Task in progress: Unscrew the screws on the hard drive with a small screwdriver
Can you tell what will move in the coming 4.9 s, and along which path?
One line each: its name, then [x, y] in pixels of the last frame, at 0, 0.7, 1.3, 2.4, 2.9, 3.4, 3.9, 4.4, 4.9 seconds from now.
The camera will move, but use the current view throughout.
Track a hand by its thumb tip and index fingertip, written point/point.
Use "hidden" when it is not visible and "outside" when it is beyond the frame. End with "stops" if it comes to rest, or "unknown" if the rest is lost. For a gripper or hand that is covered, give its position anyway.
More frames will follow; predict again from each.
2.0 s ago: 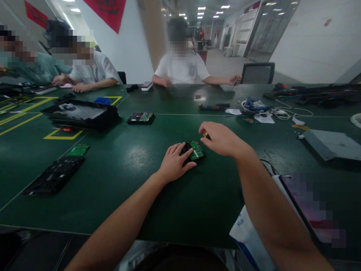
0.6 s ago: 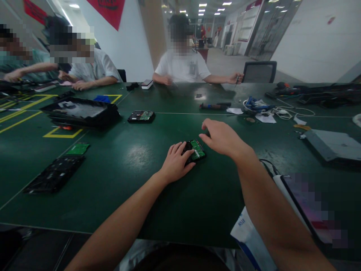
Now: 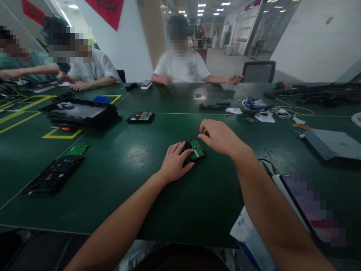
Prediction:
right hand: [202, 135]/[202, 133] [204, 134]/[203, 132] [199, 130]/[203, 129] [202, 118]/[202, 124] [209, 114]/[202, 125] [207, 116]/[203, 125] [204, 119]/[204, 126] stops

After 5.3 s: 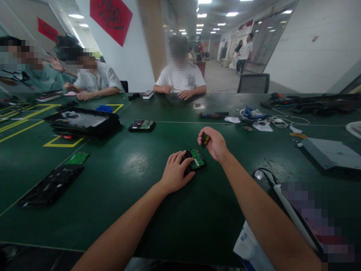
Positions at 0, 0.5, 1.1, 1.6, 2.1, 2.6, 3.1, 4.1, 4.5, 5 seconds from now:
small black and yellow screwdriver: [204, 141] [206, 139] [207, 139] [210, 136] [211, 137] [210, 136] [208, 134] [210, 137] stops
right hand: [204, 129]/[201, 135] [207, 128]/[202, 135] [210, 126]/[203, 132] [213, 125]/[206, 131] [212, 125]/[209, 130] [212, 125]/[209, 130] [210, 125]/[208, 129] [211, 124]/[210, 130] stops

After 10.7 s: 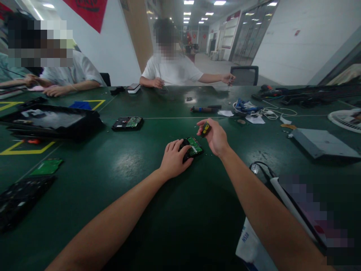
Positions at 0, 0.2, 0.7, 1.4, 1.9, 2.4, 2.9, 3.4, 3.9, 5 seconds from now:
right hand: [210, 116]/[201, 124] [203, 119]/[202, 125] [214, 114]/[201, 123] [215, 114]/[202, 124] [209, 116]/[204, 126] [205, 119]/[205, 124] [207, 119]/[203, 125] [211, 118]/[201, 125] [210, 118]/[204, 126] [205, 119]/[202, 125]

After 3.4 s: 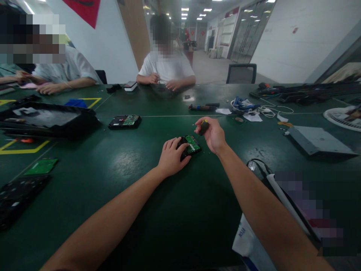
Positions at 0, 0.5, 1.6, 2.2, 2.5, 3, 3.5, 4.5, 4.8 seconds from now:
right hand: [208, 115]/[198, 123] [207, 115]/[201, 123] [203, 116]/[199, 123] [201, 118]/[201, 122] [210, 113]/[200, 122] [208, 113]/[200, 123] [205, 114]/[199, 123] [204, 114]/[201, 123] [213, 111]/[200, 123]

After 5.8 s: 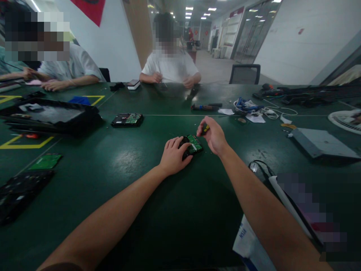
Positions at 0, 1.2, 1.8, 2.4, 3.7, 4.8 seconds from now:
right hand: [207, 115]/[202, 124] [205, 117]/[199, 126] [206, 117]/[203, 125] [204, 117]/[203, 123] [205, 116]/[203, 122] [214, 112]/[200, 122]

